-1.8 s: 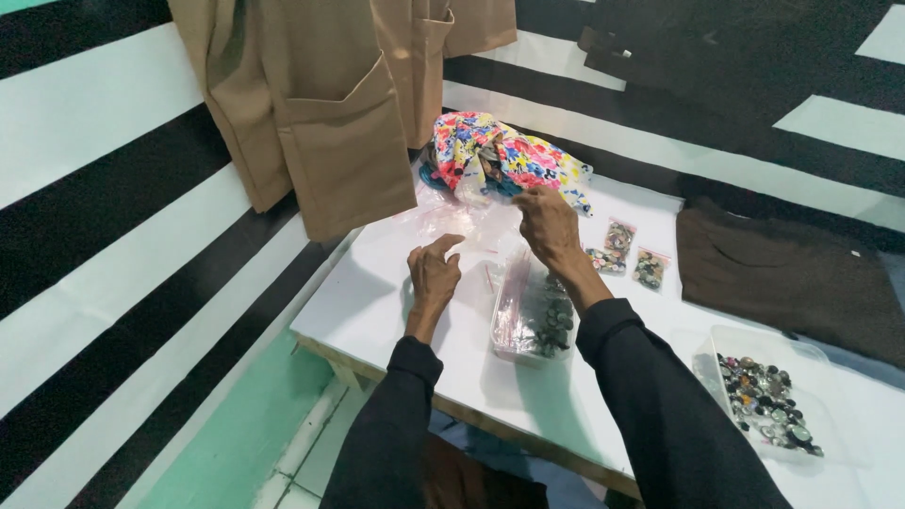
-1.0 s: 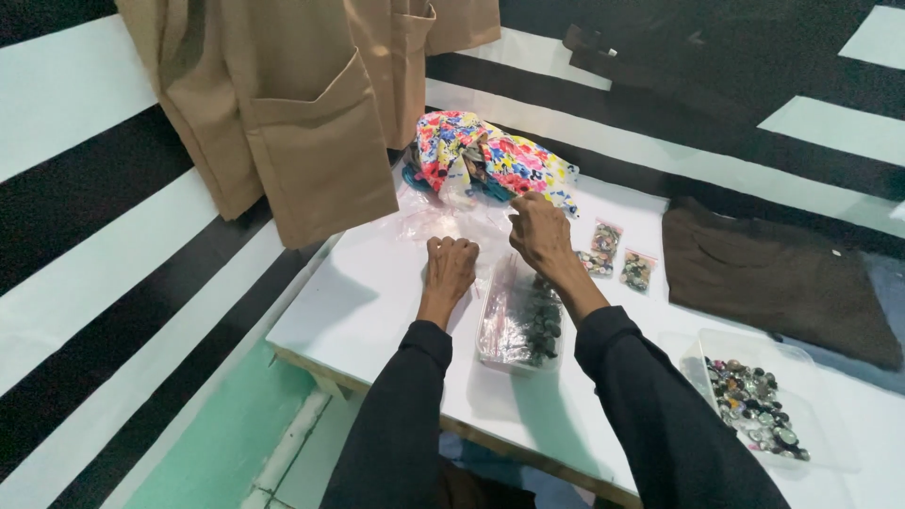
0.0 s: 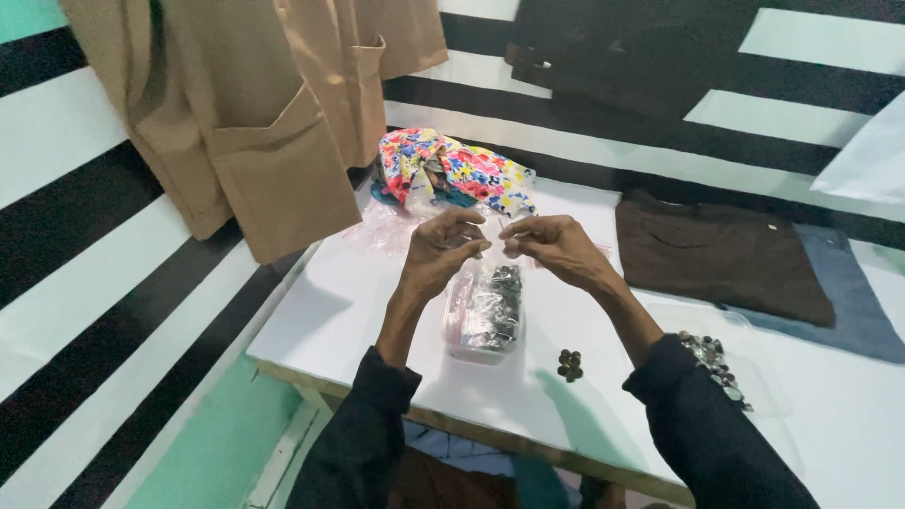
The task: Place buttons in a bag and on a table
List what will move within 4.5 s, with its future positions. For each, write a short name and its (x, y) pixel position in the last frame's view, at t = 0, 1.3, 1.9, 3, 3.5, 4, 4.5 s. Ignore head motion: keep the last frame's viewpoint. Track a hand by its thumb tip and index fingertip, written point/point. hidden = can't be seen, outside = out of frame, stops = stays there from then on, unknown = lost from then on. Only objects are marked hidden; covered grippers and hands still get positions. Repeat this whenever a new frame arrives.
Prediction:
small clear zip bag: (492, 243) (629, 370) (630, 369) (590, 374) (564, 356) (551, 373) (552, 373)
left hand: (493, 246)/(486, 218) (623, 367)/(627, 355) (614, 371)/(628, 352) (574, 381)/(578, 380) (543, 359)/(546, 353) (541, 376)/(542, 366) (543, 369)/(549, 359)
right hand: (506, 247)/(499, 234) (637, 378)/(643, 368) (650, 382)/(629, 376) (610, 387)/(596, 381) (591, 359)/(592, 334) (569, 375)/(574, 362) (593, 369)/(596, 363)

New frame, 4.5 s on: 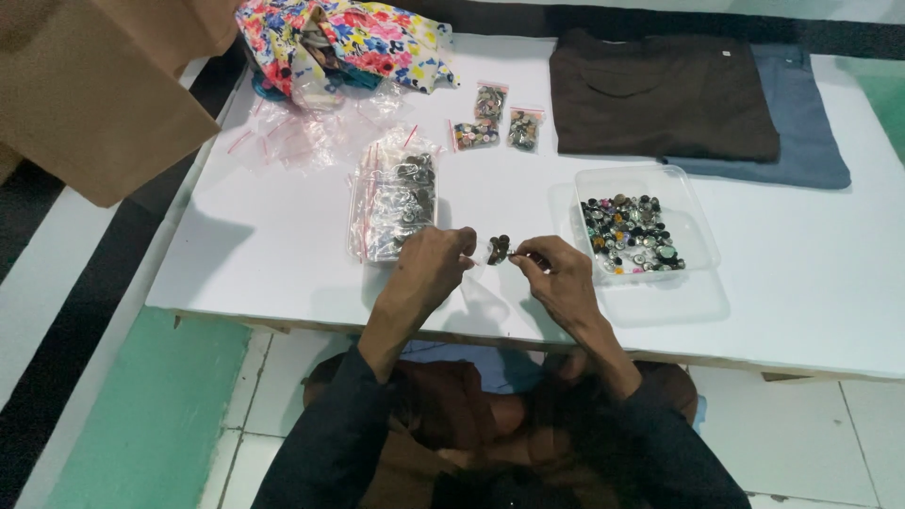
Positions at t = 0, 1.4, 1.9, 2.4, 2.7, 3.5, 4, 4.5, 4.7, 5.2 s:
dark round button: hidden (505, 249) (512, 245) (490, 243) (481, 251) hidden hidden hidden hidden hidden
dark round button: hidden (493, 254) (493, 254) hidden hidden (500, 242) (474, 243) hidden hidden hidden
dark round button: (492, 262) (492, 262) (492, 262) (492, 262) (492, 262) (492, 262) (492, 262) (490, 257) (497, 233) (479, 254)
right hand: (515, 258)/(518, 251) (507, 254)/(501, 244) (515, 250)/(511, 242) (495, 249)/(491, 235) (491, 247)/(478, 234) (509, 242)/(495, 236) (482, 239)/(471, 217) (489, 259)/(485, 248) (498, 234)/(498, 224) (485, 255)/(477, 247)

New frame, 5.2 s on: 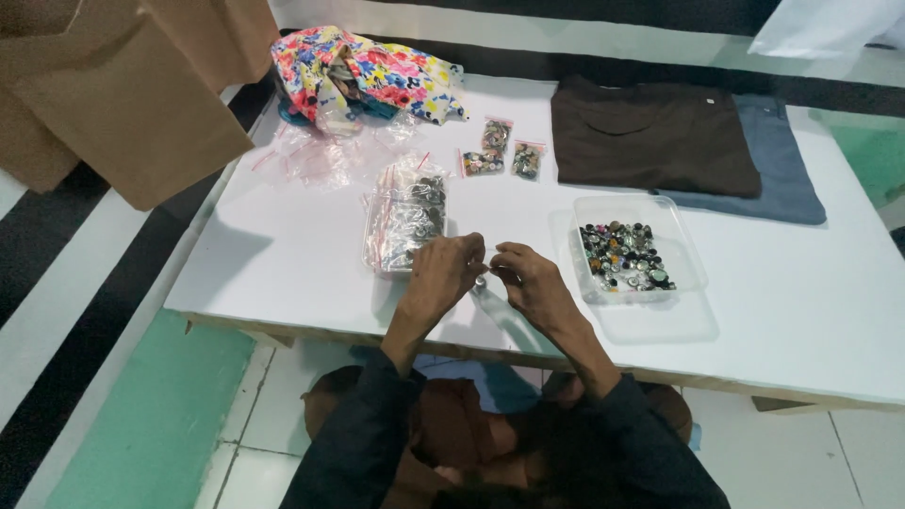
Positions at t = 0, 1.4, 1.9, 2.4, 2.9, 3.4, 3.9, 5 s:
small clear zip bag: (479, 281) (503, 297) (500, 299) (492, 275) (425, 193) (415, 189) stops
left hand: (480, 266)/(479, 263) (505, 278)/(497, 275) (502, 268)/(499, 268) (473, 241)/(471, 248) (395, 182)/(391, 189) (396, 181)/(386, 180) (380, 176)/(380, 170) (387, 180)/(386, 167)
right hand: (495, 269)/(487, 261) (506, 284)/(502, 273) (504, 285)/(498, 283) (509, 279)/(509, 266) (445, 199)/(446, 187) (416, 199)/(421, 172) (430, 181)/(433, 161) (407, 186)/(428, 169)

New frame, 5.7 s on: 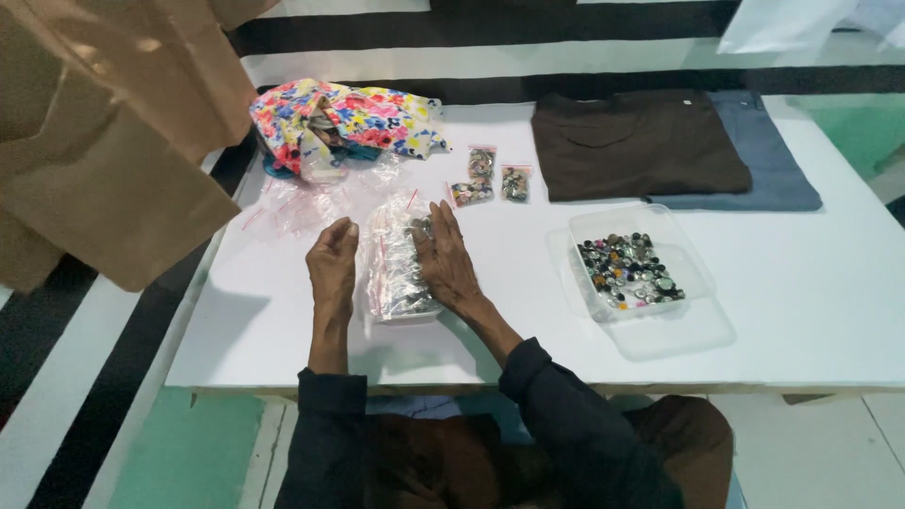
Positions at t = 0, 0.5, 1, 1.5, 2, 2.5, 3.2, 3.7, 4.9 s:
small bunch of dark buttons: hidden hidden hidden hidden hidden (637, 236) (627, 228) (633, 230) (512, 280)
left hand: (355, 227)/(347, 218) (561, 248)/(557, 233) (603, 261)/(607, 257) (608, 269)/(614, 266) (607, 261)/(620, 253) (629, 249)/(634, 237) (630, 228)/(626, 224) (639, 233)/(631, 223) (509, 275)/(506, 264)
right hand: (412, 229)/(429, 204) (608, 201)/(597, 203) (627, 257)/(623, 260) (653, 248)/(643, 249) (642, 258)/(642, 254) (649, 246)/(637, 246) (641, 261)/(631, 258) (639, 232)/(635, 224) (524, 281)/(519, 273)

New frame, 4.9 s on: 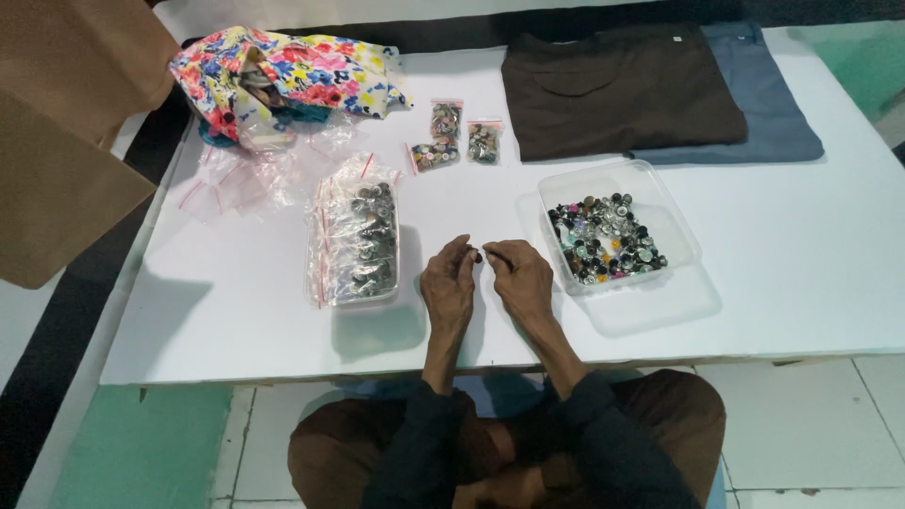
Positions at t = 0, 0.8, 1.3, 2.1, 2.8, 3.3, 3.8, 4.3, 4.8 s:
left hand: (471, 251)/(469, 238) (469, 265)/(472, 246) (474, 265)/(475, 254) (485, 262)/(486, 238) (562, 227)/(575, 217) (579, 223)/(584, 230) (569, 211)/(585, 196) (580, 199)/(602, 184) (577, 206)/(591, 191)
right hand: (491, 256)/(485, 248) (487, 266)/(484, 244) (487, 262)/(484, 244) (509, 262)/(509, 236) (598, 209)/(595, 208) (619, 203)/(608, 208) (610, 241)/(595, 237) (627, 208)/(619, 211) (608, 209)/(605, 213)

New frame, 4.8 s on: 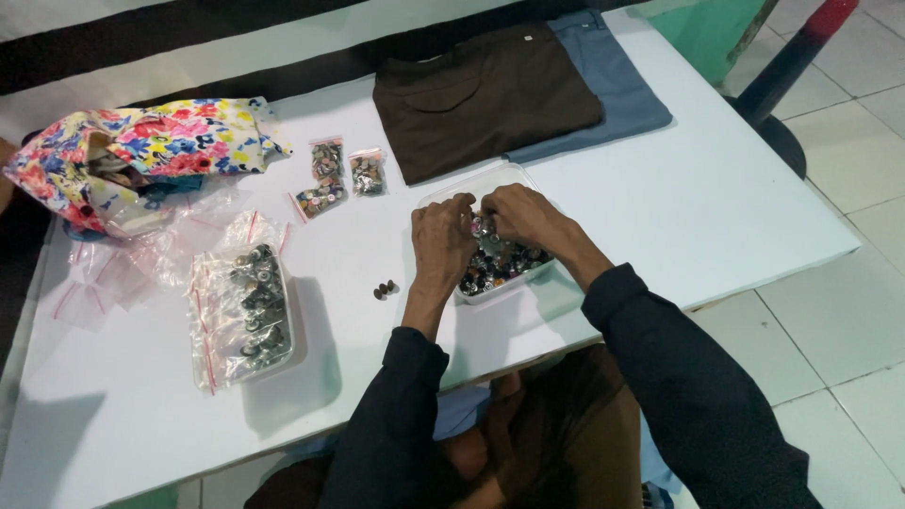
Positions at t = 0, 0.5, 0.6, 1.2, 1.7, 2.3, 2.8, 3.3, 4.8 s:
left hand: (463, 220)/(472, 204) (479, 220)/(486, 212) (484, 220)/(489, 215) (465, 220)/(478, 209) (466, 223)/(478, 210) (477, 224)/(485, 209) (475, 223)/(482, 217) (476, 221)/(483, 206) (480, 212)/(483, 204)
right hand: (493, 217)/(493, 220) (491, 213)/(489, 218) (494, 213)/(488, 206) (503, 217)/(504, 220) (504, 215)/(506, 220) (491, 215)/(490, 220) (501, 228)/(499, 228) (486, 212)/(490, 216) (493, 205)/(485, 198)

